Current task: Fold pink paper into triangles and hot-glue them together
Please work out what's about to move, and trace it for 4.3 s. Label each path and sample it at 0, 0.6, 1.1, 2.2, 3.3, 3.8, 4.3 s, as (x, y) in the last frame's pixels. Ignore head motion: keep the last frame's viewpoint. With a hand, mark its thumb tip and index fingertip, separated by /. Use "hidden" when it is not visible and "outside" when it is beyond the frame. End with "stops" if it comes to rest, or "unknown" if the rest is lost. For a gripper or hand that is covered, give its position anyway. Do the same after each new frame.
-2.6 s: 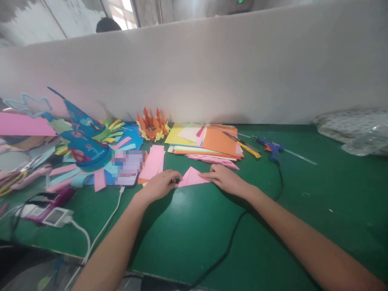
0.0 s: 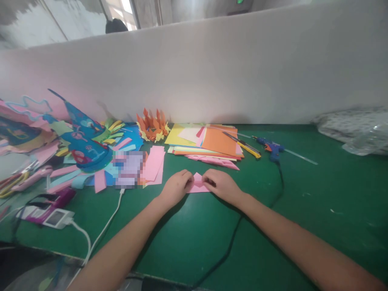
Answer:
left hand: (190, 181)/(193, 184) (193, 184)/(194, 188) (192, 181)/(194, 183) (194, 187)/(191, 189) (187, 197)/(200, 187) (186, 197)/(199, 189) (198, 198)/(204, 189)
right hand: (206, 182)/(204, 185) (205, 184)/(205, 189) (204, 181)/(203, 182) (206, 186)/(205, 187) (210, 189)/(204, 187) stops

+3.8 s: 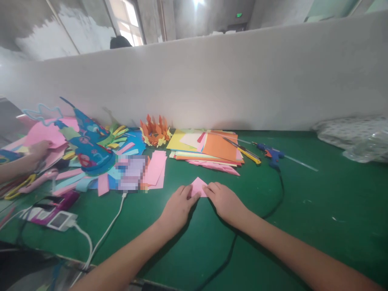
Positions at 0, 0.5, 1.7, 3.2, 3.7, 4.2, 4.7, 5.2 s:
folded pink paper triangle: hidden hidden hidden (214, 167) (213, 167) (209, 172) (212, 185) (215, 190)
left hand: (186, 202)/(199, 194) (198, 203)/(204, 194) (203, 206)/(205, 193) (198, 197)/(201, 197) (197, 197)/(200, 196) (195, 198)/(196, 201) stops
right hand: (211, 195)/(204, 193) (210, 193)/(204, 193) (231, 174)/(227, 175) (224, 171)/(221, 172) (214, 165)/(219, 166) (216, 176)/(213, 172) (215, 191)/(222, 195) (221, 193)/(212, 177)

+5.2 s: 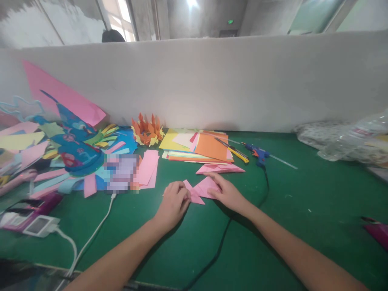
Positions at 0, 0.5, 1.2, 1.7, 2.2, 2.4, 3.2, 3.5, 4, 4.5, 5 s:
folded pink paper triangle: (207, 188) (204, 196) (204, 200) (203, 200) (204, 200) (204, 200) (203, 202) (203, 203) (206, 205) stops
blue hot glue gun: (259, 153) (259, 153) (259, 153) (259, 153) (259, 153) (259, 153) (259, 153) (259, 153) (259, 153) (258, 153) (269, 142)
left hand: (187, 198)/(189, 198) (194, 203)/(190, 197) (195, 204)/(191, 198) (196, 205)/(191, 198) (196, 204)/(191, 198) (196, 205)/(192, 198) (196, 203)/(192, 196) (196, 202)/(192, 196) (189, 198)/(193, 202) (185, 196)/(192, 195) (183, 197)/(187, 199)
right hand: (212, 191)/(204, 175) (207, 197)/(196, 183) (207, 199)/(195, 192) (206, 200)/(196, 193) (206, 200)/(196, 193) (206, 200)/(196, 192) (203, 203)/(194, 195) (202, 202)/(193, 196) (239, 161)/(237, 159) (254, 158)/(261, 156) (266, 156)/(268, 154)

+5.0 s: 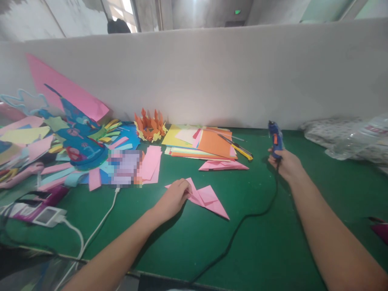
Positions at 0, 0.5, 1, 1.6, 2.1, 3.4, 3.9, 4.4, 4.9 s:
blue hot glue gun: (276, 139) (237, 164) (218, 179) (216, 183) (218, 186) (219, 181) (229, 170) (219, 178) (224, 183)
right hand: (272, 153)/(274, 151) (238, 177)/(233, 177) (222, 188)/(217, 184) (220, 191)/(214, 188) (222, 195)/(223, 194) (223, 187)/(228, 181) (232, 176)/(234, 175) (227, 183)/(230, 186) (229, 188)/(236, 193)

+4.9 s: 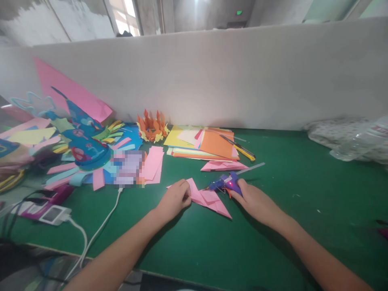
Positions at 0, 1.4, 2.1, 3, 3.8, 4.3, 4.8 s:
blue hot glue gun: (226, 184) (244, 176) stops
left hand: (186, 197)/(188, 197) (187, 197)/(189, 196) (191, 193)/(192, 194) (193, 190)/(195, 196) (195, 190)/(198, 193) (200, 198)/(198, 194) (195, 192)/(198, 195)
right hand: (231, 189)/(238, 193) (214, 208)/(210, 199) (212, 210)/(207, 204) stops

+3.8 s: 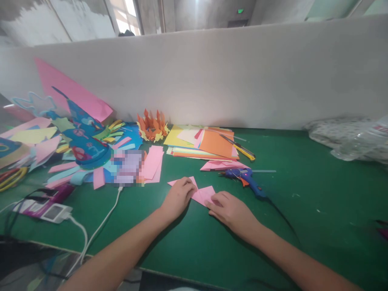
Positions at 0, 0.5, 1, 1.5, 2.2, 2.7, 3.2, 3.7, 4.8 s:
folded pink paper triangle: (190, 184) (190, 184) (190, 184) (189, 181) (176, 169) (175, 169) stops
folded pink paper triangle: (207, 196) (207, 196) (207, 195) (204, 194) (192, 184) (193, 184) (192, 184) (194, 184) (194, 187)
folded pink paper triangle: hidden hidden hidden hidden hidden hidden (216, 165) (214, 165) (210, 173)
blue hot glue gun: (243, 175) (243, 175) (243, 175) (243, 175) (243, 175) (263, 161) (255, 162) stops
left hand: (194, 189)/(197, 193) (199, 198)/(198, 193) (194, 191)/(197, 194) (194, 190)/(193, 189) (179, 176)/(181, 177) (185, 176)/(185, 175) (184, 181)/(183, 179) (189, 183)/(186, 183) (185, 184)/(196, 181)
right hand: (210, 209)/(206, 204) (211, 209)/(205, 203) (211, 209)/(207, 204) (209, 215)/(204, 206) (246, 184)/(251, 179) (263, 171)/(269, 169) (242, 161)/(239, 161) (221, 156)/(219, 160) (215, 175)/(219, 178)

